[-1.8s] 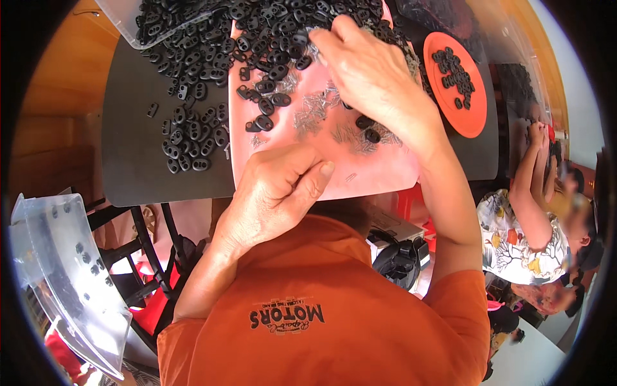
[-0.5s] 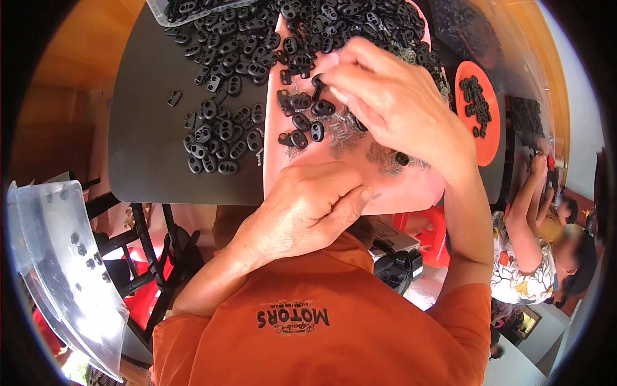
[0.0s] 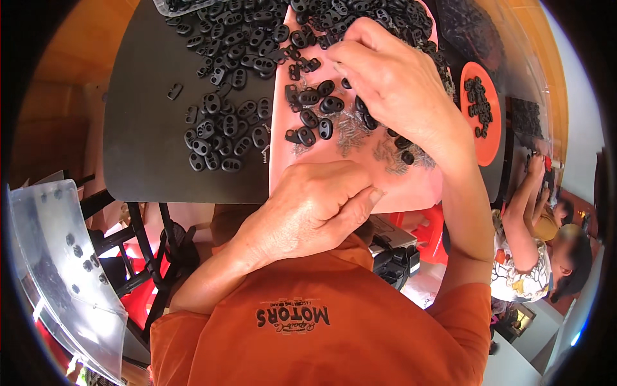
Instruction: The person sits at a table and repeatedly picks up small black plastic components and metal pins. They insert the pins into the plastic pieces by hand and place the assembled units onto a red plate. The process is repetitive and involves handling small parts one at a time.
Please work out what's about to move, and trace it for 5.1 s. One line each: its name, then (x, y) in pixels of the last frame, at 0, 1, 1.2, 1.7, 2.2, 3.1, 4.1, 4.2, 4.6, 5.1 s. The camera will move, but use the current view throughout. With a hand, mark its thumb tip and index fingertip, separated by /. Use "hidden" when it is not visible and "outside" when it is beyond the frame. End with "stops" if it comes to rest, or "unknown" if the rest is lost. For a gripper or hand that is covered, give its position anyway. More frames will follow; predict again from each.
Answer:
left hand: (369, 193)/(354, 198) (341, 154)/(351, 165) (337, 156)/(348, 168) (356, 183)/(355, 195) (344, 194)/(343, 194) (349, 181)/(346, 183) (348, 186)/(346, 187) (346, 186)/(343, 188) (349, 187)/(347, 188) (348, 187)/(351, 185)
right hand: (354, 69)/(341, 59) (368, 171)/(356, 145) (368, 183)/(359, 155) (366, 186)/(375, 169) (365, 192)/(378, 191) (370, 69)/(371, 61) (394, 126)/(373, 111) (400, 126)/(379, 109) (390, 132)/(371, 114) (377, 124)/(367, 104)

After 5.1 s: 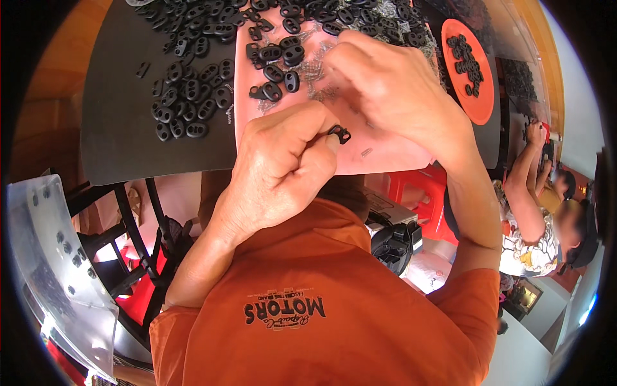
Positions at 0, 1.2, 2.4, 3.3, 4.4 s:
left hand: (322, 143)/(325, 140) (323, 123)/(333, 126) (326, 127)/(332, 135) (322, 138)/(322, 147) (324, 132)/(323, 143)
right hand: (350, 77)/(336, 57) (344, 117)/(350, 117) (334, 124)/(362, 126) (338, 133)/(350, 129) (333, 37)/(343, 32)

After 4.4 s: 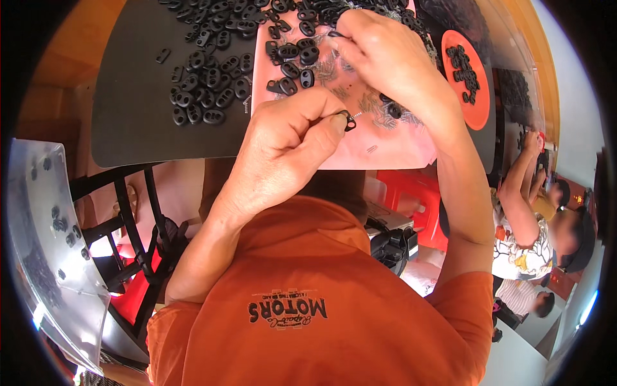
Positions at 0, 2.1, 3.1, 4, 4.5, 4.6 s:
black oval plastic cord-lock housing: (335, 34) (353, 114) (352, 127) (348, 141) (344, 136) (344, 133)
left hand: (338, 123)/(336, 133) (337, 123)/(341, 126) (333, 105)/(335, 131) (334, 125)/(325, 154) (330, 118)/(317, 146) (327, 122)/(313, 147)
right hand: (346, 42)/(356, 38) (357, 105)/(364, 115) (348, 138)/(357, 109) (346, 151)/(374, 138) (331, 148)/(364, 126) (330, 146)/(362, 124)

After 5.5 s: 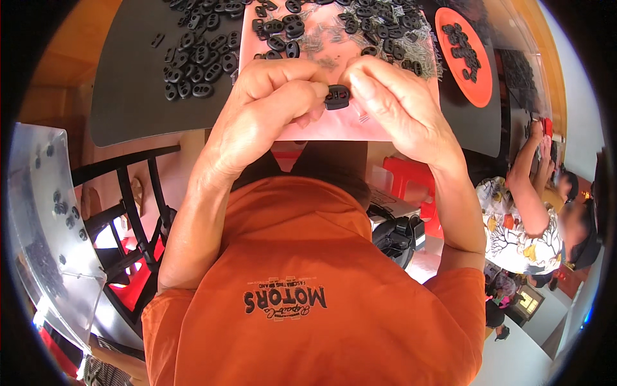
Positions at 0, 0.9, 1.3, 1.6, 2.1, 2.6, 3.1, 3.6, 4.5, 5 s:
black oval plastic cord-lock housing: (337, 97) (328, 96) (474, 57) hidden hidden hidden hidden hidden hidden hidden
left hand: (315, 88)/(321, 109) (315, 80)/(323, 101) (330, 101)/(317, 125) (329, 109)/(317, 125) (341, 112)/(316, 123) (342, 105)/(320, 125) (338, 104)/(309, 120) (334, 104)/(315, 121) (327, 144)/(297, 149) (321, 143)/(302, 153)
right hand: (350, 81)/(359, 96) (320, 107)/(342, 99) (475, 58)/(476, 56) (412, 39)/(413, 25) (334, 5)/(344, 6) (308, 4)/(315, 1) (340, 4)/(338, 2) (367, 55)/(364, 46) (367, 85)/(365, 61) (346, 56)/(342, 26)

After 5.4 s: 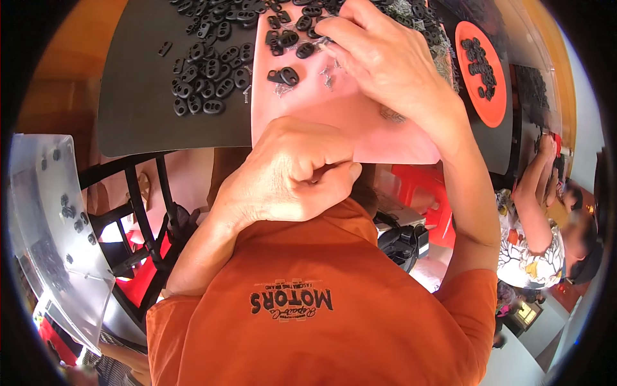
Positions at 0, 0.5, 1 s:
right hand: (344, 52)/(335, 37) (334, 68)/(317, 54) (300, 69)/(306, 63)

